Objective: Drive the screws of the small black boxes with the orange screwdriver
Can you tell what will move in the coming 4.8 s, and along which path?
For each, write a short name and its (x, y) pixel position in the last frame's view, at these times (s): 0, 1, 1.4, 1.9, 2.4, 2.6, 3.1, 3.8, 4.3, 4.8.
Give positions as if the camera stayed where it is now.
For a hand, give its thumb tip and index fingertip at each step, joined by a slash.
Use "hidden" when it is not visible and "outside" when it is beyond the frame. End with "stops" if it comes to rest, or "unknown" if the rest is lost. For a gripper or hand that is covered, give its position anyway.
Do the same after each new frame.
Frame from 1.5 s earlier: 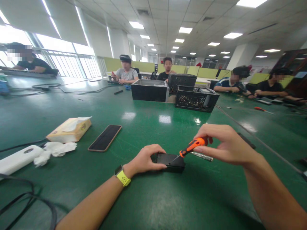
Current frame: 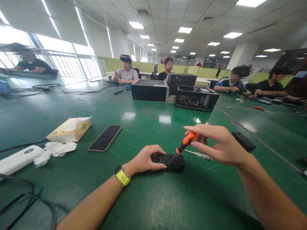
orange and black screwdriver: (183, 146) (180, 145) (186, 148) (183, 143) (189, 149) (184, 146) (189, 151) (186, 147) (188, 148) (190, 149)
right hand: (194, 143)/(185, 132) (185, 141)/(181, 131) (184, 143)/(194, 141) (189, 138)/(182, 130) (186, 145)/(188, 138) (189, 144)/(185, 135) (189, 146)/(187, 138) (190, 145)/(186, 135) (189, 145)/(187, 135) (191, 143)/(190, 137)

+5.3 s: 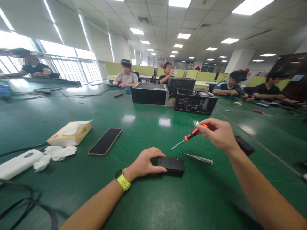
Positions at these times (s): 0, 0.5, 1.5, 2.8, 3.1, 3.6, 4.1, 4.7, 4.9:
orange and black screwdriver: (191, 135) (192, 146) (191, 147) (191, 147) (191, 147) (191, 147) (191, 147) (197, 139) (198, 146)
small black box: (169, 166) (169, 167) (171, 167) (221, 134) stops
small black box: (245, 146) (245, 146) (245, 146) (245, 144) (251, 141) (170, 166) (169, 168) (166, 169) (165, 168)
left hand: (167, 172)/(166, 159) (167, 173)/(166, 160) (168, 174)/(168, 158) (164, 158)/(164, 153) (163, 158)/(164, 153) (167, 171)/(167, 156) (166, 170)/(167, 161) stops
right hand: (196, 126)/(197, 127) (198, 142)/(198, 144) (174, 175)/(174, 163) (243, 144)/(257, 141) (245, 137)/(256, 141) (170, 173)/(172, 158) (195, 152)/(199, 152) (205, 139)/(200, 143) (206, 140)/(203, 145)

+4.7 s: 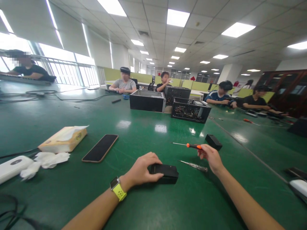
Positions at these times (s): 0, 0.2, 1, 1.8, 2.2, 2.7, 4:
orange and black screwdriver: (192, 146) (193, 153) (193, 156) (192, 155) (188, 153) stops
right hand: (200, 146)/(196, 150) (201, 147)/(198, 152) (201, 149)/(199, 155) (196, 148)/(204, 155) (190, 147)/(200, 153) (193, 152)/(194, 152) (191, 150)/(199, 152)

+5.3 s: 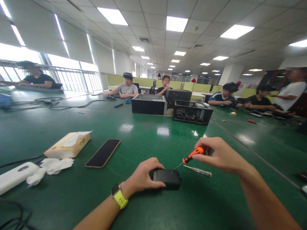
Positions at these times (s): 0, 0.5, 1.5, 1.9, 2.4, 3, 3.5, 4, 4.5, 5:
orange and black screwdriver: (189, 158) (183, 162) (181, 163) (183, 165) (182, 164) (185, 166) (186, 167) (185, 167) (182, 166) (182, 166)
right hand: (194, 156)/(196, 155) (187, 161)/(189, 160) (187, 163)/(186, 158) (186, 163)/(193, 162) (189, 164)/(189, 160) (190, 164)/(198, 163) (190, 165)/(201, 164) (190, 166)/(199, 164) (189, 168)/(193, 163) (191, 167)/(188, 161)

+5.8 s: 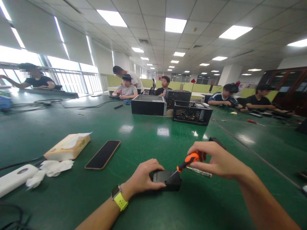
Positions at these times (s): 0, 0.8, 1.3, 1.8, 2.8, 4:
right hand: (191, 165)/(192, 161) (191, 164)/(185, 155) (195, 167)/(188, 159) (194, 166)/(188, 160) (192, 165)/(189, 159) (193, 165)/(186, 158)

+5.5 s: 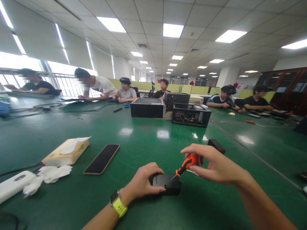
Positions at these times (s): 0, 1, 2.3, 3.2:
right hand: (190, 168)/(182, 155) (190, 173)/(184, 160) (190, 171)/(183, 159) (193, 170)/(186, 162)

